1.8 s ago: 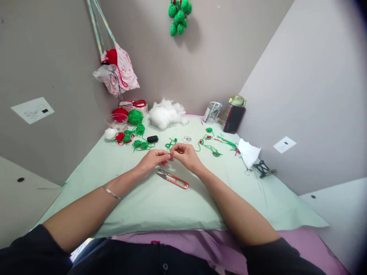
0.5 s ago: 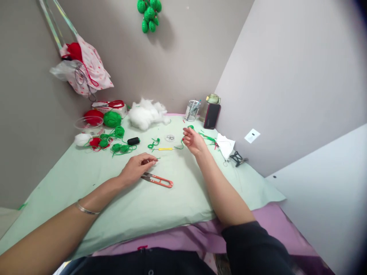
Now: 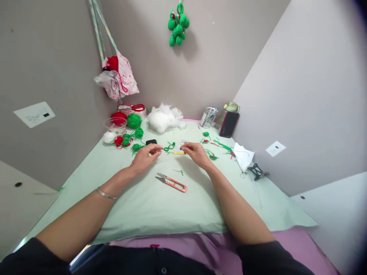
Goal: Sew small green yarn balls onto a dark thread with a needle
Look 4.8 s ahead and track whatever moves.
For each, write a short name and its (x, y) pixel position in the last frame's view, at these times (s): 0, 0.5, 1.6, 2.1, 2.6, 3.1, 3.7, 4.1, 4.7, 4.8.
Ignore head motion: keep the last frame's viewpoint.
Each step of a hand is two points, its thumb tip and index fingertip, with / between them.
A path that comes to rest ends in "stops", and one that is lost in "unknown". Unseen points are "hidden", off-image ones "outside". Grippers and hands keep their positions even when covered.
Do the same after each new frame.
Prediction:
black thread spool: (151, 142) (151, 142) (184, 146) (181, 153) (180, 149) (191, 143) (202, 137) (190, 143) (177, 152) (178, 151)
left hand: (161, 152)/(163, 150) (152, 144)/(153, 137) (160, 158)/(160, 156) (173, 160)/(174, 160) (162, 146)/(163, 150) (141, 132)/(141, 136) (151, 157)/(148, 163) (154, 148)/(154, 138) (162, 147)/(160, 146) (156, 142)/(153, 146)
right hand: (182, 149)/(181, 152) (177, 159)/(174, 161) (188, 143)/(181, 140) (182, 145)/(173, 146) (177, 151)/(175, 145) (192, 137)/(190, 140) (203, 133)/(201, 134) (194, 134)/(188, 142) (178, 144)/(173, 151) (179, 143)/(174, 150)

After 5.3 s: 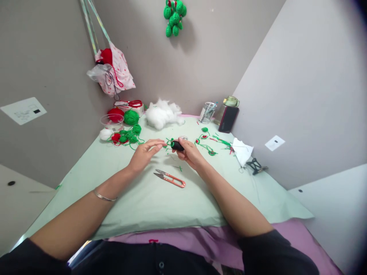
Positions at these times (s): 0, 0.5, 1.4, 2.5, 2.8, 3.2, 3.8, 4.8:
black thread spool: (177, 145) (171, 149) (141, 126) (143, 129) (163, 140) (145, 131) (142, 128) (157, 137)
orange thread snips: (170, 178) (170, 178) (170, 178) (170, 178) (170, 178) (170, 178) (165, 173) (171, 151)
length of black thread: hidden hidden hidden (198, 161) (198, 160) (198, 159) (200, 151) (200, 151)
left hand: (162, 144)/(165, 145) (167, 152)/(166, 153) (134, 128)/(130, 129) (136, 129)/(132, 130) (154, 139)/(153, 141) (138, 131)/(134, 132) (135, 129)/(131, 129) (150, 136)/(149, 139)
right hand: (179, 137)/(174, 145) (172, 143)/(168, 146) (251, 120)/(245, 134) (217, 129)/(219, 124) (171, 151)/(168, 138) (203, 128)/(201, 131) (169, 176)/(167, 178) (168, 153)/(170, 157)

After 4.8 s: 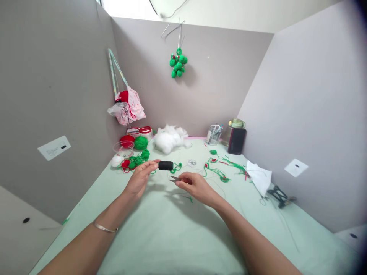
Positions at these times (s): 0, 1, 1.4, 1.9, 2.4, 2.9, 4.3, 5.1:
black thread spool: (166, 165) (165, 163) (161, 160) (172, 169) (163, 165) (152, 171) stops
orange thread snips: (180, 180) (177, 220) (179, 194) (180, 178) (183, 214) stops
length of black thread: (211, 183) (211, 183) (211, 183) (211, 185) (210, 186) (210, 188) (177, 183) (179, 187)
left hand: (159, 164)/(158, 167) (157, 162)/(156, 164) (153, 160)/(152, 162) (164, 167)/(163, 170) (158, 165)/(157, 167) (168, 191)/(165, 192) (170, 189)/(172, 191) (169, 176)/(171, 177)
right hand: (177, 182)/(180, 187) (180, 218)/(178, 207) (180, 190)/(178, 197) (177, 179)/(178, 183) (185, 186)/(183, 191) (178, 191)/(177, 195) (179, 177)/(178, 180) (177, 180)/(177, 180)

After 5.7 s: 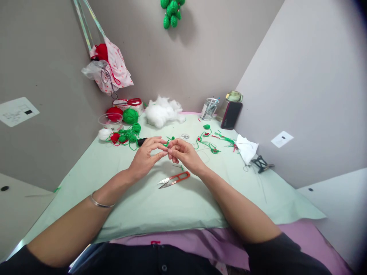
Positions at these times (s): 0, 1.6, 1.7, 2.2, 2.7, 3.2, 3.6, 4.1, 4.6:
length of black thread: (169, 152) (171, 129) (173, 129) (169, 147) (173, 151) (168, 155) (168, 155) (196, 144) (160, 149)
right hand: (168, 150)/(170, 149) (237, 117)/(239, 118) (239, 117)/(241, 117) (234, 114)/(224, 114) (178, 144)/(169, 143) (170, 155)/(169, 156) (171, 154)/(170, 156) (220, 119)/(221, 122) (194, 128)/(194, 130)

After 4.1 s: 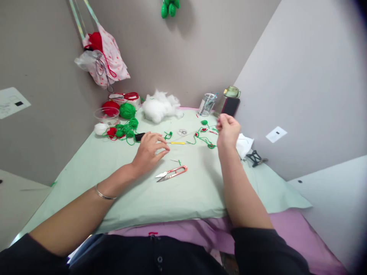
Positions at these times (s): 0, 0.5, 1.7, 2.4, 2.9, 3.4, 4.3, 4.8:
needle with green yarn bit: (177, 161) (178, 160) (167, 141) stops
length of black thread: (194, 139) (158, 144) (171, 140) stops
left hand: (168, 150)/(169, 151) (174, 156)/(177, 161) (168, 144)/(170, 145) stops
right hand: (218, 114)/(219, 117) (192, 122)/(192, 125) (173, 138)/(174, 141) stops

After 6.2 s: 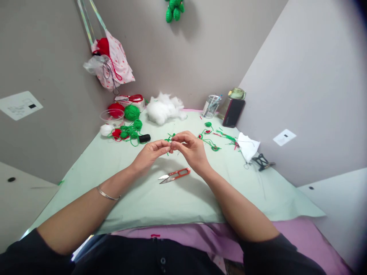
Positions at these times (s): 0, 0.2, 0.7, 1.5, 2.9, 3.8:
needle with green yarn bit: (171, 143) (172, 144) (171, 144) (171, 145) (170, 158) hidden
length of black thread: (172, 143) (173, 144) (161, 144) (171, 147) (185, 149) (160, 150)
left hand: (171, 148)/(173, 150) (172, 148)/(172, 152) (152, 132)/(149, 136) (169, 145)/(169, 148) (158, 145)/(157, 151) (163, 140)/(164, 141)
right hand: (172, 143)/(173, 144) (173, 143)/(173, 145) (186, 134)/(186, 138) (173, 144)/(172, 146) (219, 117)/(222, 121) (163, 153)/(160, 156)

